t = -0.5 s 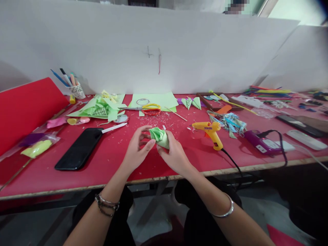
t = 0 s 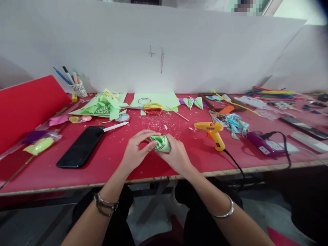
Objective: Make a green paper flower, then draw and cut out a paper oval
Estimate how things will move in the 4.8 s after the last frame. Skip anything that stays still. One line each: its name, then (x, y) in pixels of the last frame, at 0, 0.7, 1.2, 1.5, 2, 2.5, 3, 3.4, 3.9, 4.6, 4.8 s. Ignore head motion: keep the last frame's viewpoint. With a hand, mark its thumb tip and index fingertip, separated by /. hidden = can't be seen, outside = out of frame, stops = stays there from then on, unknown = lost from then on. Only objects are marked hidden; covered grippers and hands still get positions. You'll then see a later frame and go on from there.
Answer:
green paper flower: (161, 143) (162, 142) (162, 143) (162, 143) (166, 144) (167, 147) (164, 145) (165, 143) (165, 146) stops
left hand: (158, 141)/(161, 136) (156, 142)/(153, 134) (157, 144)/(157, 146) (155, 144)/(156, 146) (163, 148)/(164, 149) (163, 150)/(163, 150) (159, 146)/(159, 147) (159, 144)/(160, 144) (160, 148)/(161, 148) (160, 146)/(157, 145) (159, 146)/(157, 139)
right hand: (155, 149)/(160, 143) (156, 150)/(160, 138) (156, 151)/(155, 141) (157, 151)/(155, 138) (165, 150)/(160, 138) (160, 155)/(158, 144) (159, 153)/(157, 136) (160, 148)/(161, 143) (157, 154)/(156, 149) (157, 152)/(156, 143) (157, 154)/(155, 147)

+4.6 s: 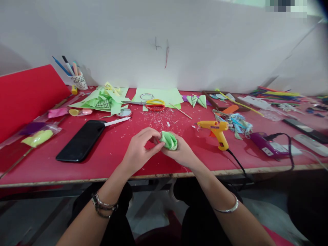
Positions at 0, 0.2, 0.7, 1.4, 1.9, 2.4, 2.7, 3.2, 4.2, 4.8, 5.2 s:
green paper flower: (170, 141) (168, 143) (168, 146) (170, 148) (169, 141) (160, 141) (156, 144) (155, 145) (163, 141) (158, 144) (158, 145)
left hand: (164, 142)/(161, 142) (164, 143)/(161, 136) (166, 145)/(169, 143) (169, 150)/(174, 144) (180, 153)/(170, 126) (169, 145)/(168, 129) (164, 148)/(162, 130) (170, 149)/(161, 144) (169, 147)/(167, 140) (164, 146)/(164, 145) (162, 151)/(163, 144)
right hand: (160, 149)/(159, 140) (160, 151)/(158, 143) (160, 154)/(161, 148) (160, 155)/(161, 151) (160, 146)/(163, 134) (161, 151)/(162, 129) (171, 143)/(169, 131) (156, 151)/(155, 142) (167, 139)/(165, 130) (167, 146)/(163, 147) (165, 146)/(164, 148)

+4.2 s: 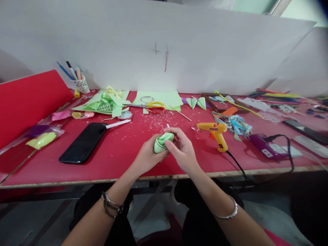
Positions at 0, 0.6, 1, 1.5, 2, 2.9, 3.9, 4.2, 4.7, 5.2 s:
green paper flower: (162, 143) (158, 145) (158, 146) (158, 145) (159, 144) (162, 143) (157, 145) stops
left hand: (168, 149)/(167, 142) (164, 148)/(164, 147) (162, 152)/(162, 146) (161, 150)/(157, 141) (160, 150)/(158, 140) (163, 146)/(157, 141) (165, 152)/(162, 140) (169, 152)/(161, 139) (171, 151)/(164, 145) (172, 152)/(163, 152)
right hand: (166, 140)/(165, 132) (166, 148)/(163, 148) (164, 148)/(163, 149) (163, 146)/(164, 149) (161, 147)/(161, 150) (160, 147)/(162, 151) (163, 151)/(161, 150) (161, 156)/(163, 136) (165, 145)/(159, 136) (162, 147)/(154, 140)

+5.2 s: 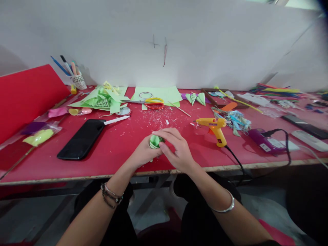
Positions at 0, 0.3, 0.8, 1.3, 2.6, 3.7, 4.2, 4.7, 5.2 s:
green paper flower: (155, 141) (154, 138) (148, 133) (150, 132) (139, 127) (153, 133) (157, 137) (154, 137) (156, 138)
left hand: (170, 147)/(162, 147) (166, 142)/(163, 134) (156, 133)/(155, 127) (162, 136)/(156, 131) (152, 127)/(148, 131) (157, 138)/(156, 131) (163, 142)/(160, 137) stops
right hand: (161, 142)/(152, 135) (168, 136)/(163, 121) (153, 143)/(152, 137) (155, 143)/(156, 139) (151, 147)/(147, 147) (172, 129)/(171, 116) (166, 135)/(157, 124) (162, 139)/(151, 128) (167, 136)/(160, 121)

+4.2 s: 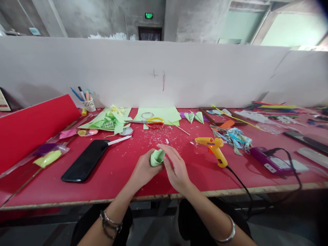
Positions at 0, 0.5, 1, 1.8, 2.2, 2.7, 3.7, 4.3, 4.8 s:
green paper flower: (157, 158) (154, 158) (157, 158) (156, 155) (154, 150) (147, 148) (151, 150) (155, 152) (155, 152)
yellow hot glue gun: (213, 144) (213, 144) (213, 144) (213, 144) (213, 144) (216, 134) (187, 149) (184, 152) (183, 153)
left hand: (163, 163)/(161, 158) (162, 163)/(160, 157) (161, 164)/(159, 158) (160, 159)/(159, 151) (160, 158)/(158, 152) (149, 149)/(150, 150) (152, 150)/(154, 151) (154, 154)/(157, 149) (154, 154)/(156, 149)
right hand: (165, 157)/(157, 146) (161, 161)/(151, 150) (166, 158)/(159, 143) (210, 141)/(203, 137) (218, 151)/(226, 148) (215, 140)/(215, 142) (186, 156)/(189, 159) (188, 159)/(189, 158) (191, 158)/(192, 162)

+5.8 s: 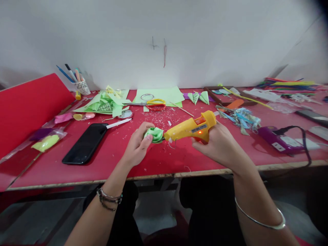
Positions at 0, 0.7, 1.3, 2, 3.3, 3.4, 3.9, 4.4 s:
green paper flower: (155, 135) (155, 137) (150, 137) (151, 142) (147, 137) (148, 137) (150, 138) (155, 141)
yellow hot glue gun: (195, 127) (196, 129) (212, 117) (215, 122) (210, 124) (205, 126) (199, 129) hidden
left hand: (152, 133)/(155, 131) (150, 132)/(154, 135) (143, 131)/(152, 133) (138, 143)/(156, 136) (161, 144)/(150, 147) (161, 144)/(151, 147) (162, 145)/(154, 145) (160, 149)/(156, 147)
right hand: (194, 138)/(197, 141) (199, 140)/(200, 142) (204, 127)/(209, 128) (209, 132)/(213, 128) (193, 141)/(202, 142) (194, 142)/(202, 143) (195, 144)/(204, 145) (203, 144)/(213, 147)

